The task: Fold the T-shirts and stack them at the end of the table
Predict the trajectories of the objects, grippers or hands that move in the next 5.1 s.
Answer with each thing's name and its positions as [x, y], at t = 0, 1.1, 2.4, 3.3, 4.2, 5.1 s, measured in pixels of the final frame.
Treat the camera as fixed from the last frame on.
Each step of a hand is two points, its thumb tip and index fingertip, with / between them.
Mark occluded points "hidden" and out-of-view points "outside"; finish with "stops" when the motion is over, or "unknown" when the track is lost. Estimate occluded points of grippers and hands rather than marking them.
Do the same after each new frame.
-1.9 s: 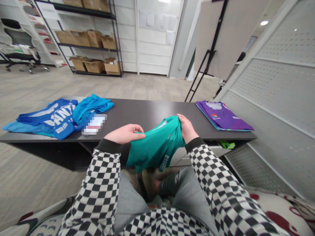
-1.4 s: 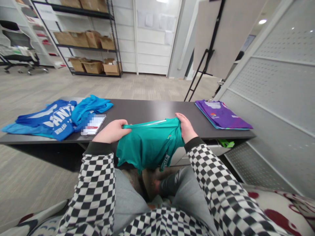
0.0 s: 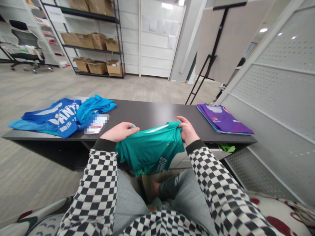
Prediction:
teal Suzhou Marathon T-shirt: [150, 148] [149, 151] [148, 147] [149, 157] [158, 143] [160, 143]
left hand: [140, 130]/[137, 133] [140, 129]/[137, 132] [148, 134]/[146, 138] [145, 119]/[149, 124] [130, 115]/[128, 117] [142, 119]/[139, 121]
right hand: [177, 125]/[178, 118] [159, 136]/[164, 134] [174, 114]/[173, 118] [165, 129]/[168, 141] [191, 124]/[194, 129] [183, 120]/[185, 122]

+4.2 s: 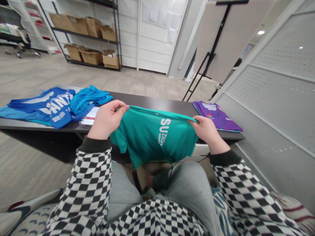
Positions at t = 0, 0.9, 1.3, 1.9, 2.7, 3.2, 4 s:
teal Suzhou Marathon T-shirt: [155, 136] [157, 137] [156, 133] [157, 129] stops
left hand: [128, 107]/[126, 109] [139, 113]/[136, 114] [140, 105]/[136, 105] [143, 97]/[139, 99] [161, 110]/[158, 102] stops
right hand: [188, 119]/[189, 124] [180, 116]/[181, 118] [177, 110]/[180, 114] [177, 101]/[180, 106] [166, 113]/[164, 105] [169, 111]/[167, 106] [175, 101]/[175, 104]

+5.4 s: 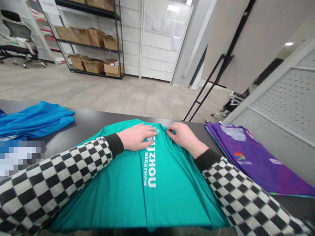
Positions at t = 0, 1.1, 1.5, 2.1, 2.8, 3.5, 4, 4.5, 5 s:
teal Suzhou Marathon T-shirt: [145, 180] [145, 179] [141, 178] [146, 180] [146, 179] [146, 178] [136, 174] [141, 175] [147, 174]
left hand: [153, 143]/[159, 135] [153, 143]/[159, 134] [153, 143]/[159, 136] [153, 143]/[159, 135] [153, 143]/[160, 135] [153, 141]/[159, 133] [145, 137]/[151, 130] [147, 143]/[150, 128] [141, 139]/[147, 126]
right hand: [167, 131]/[167, 133] [169, 125]/[169, 126] [168, 126]/[164, 125] [171, 127]/[174, 128] [173, 120]/[171, 118] [176, 125]/[179, 128] [176, 128]/[182, 132] [178, 126]/[186, 130] [181, 124]/[189, 129]

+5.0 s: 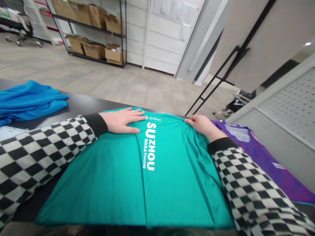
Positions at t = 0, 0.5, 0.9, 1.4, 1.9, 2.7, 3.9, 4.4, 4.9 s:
teal Suzhou Marathon T-shirt: [144, 168] [145, 168] [145, 168] [144, 168] [144, 171] [140, 163] [127, 160] [130, 164] [133, 168]
left hand: [140, 132]/[147, 118] [140, 129]/[146, 119] [144, 134]/[145, 116] [141, 136]/[144, 116] [148, 133]/[146, 115] [142, 123]/[144, 111] [138, 124]/[133, 117] [185, 129]/[185, 123] [185, 124]/[186, 118]
right hand: [184, 120]/[191, 126] [186, 117]/[192, 123] [185, 119]/[191, 125] [185, 116]/[189, 121] [160, 137]/[160, 117] [161, 129]/[161, 116] [199, 133]/[198, 134] [203, 139]/[201, 139] [207, 138]/[204, 139]

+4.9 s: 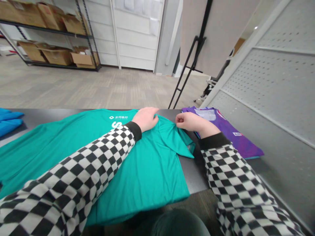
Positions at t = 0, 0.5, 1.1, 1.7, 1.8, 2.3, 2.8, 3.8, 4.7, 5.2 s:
left hand: [157, 116]/[159, 110] [151, 113]/[150, 115] [153, 113]/[152, 113] [166, 130]/[163, 118] [166, 128]/[163, 117] [165, 127]/[161, 115] unknown
right hand: [179, 125]/[177, 126] [180, 121]/[179, 122] [177, 118]/[177, 120] [183, 121]/[185, 123] [184, 128]/[185, 129] [189, 123]/[185, 122] [189, 123]/[185, 122] [185, 122]/[187, 124] [161, 123]/[160, 115] [163, 128]/[164, 116]

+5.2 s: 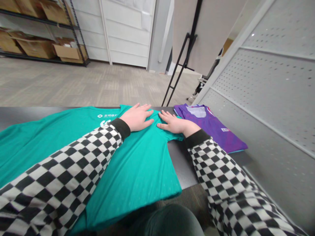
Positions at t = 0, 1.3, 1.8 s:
left hand: [154, 122]/[154, 113] [152, 117]/[150, 107] [102, 109]/[101, 108]
right hand: [156, 126]/[157, 113] [156, 118]/[164, 111] [156, 118]/[164, 111]

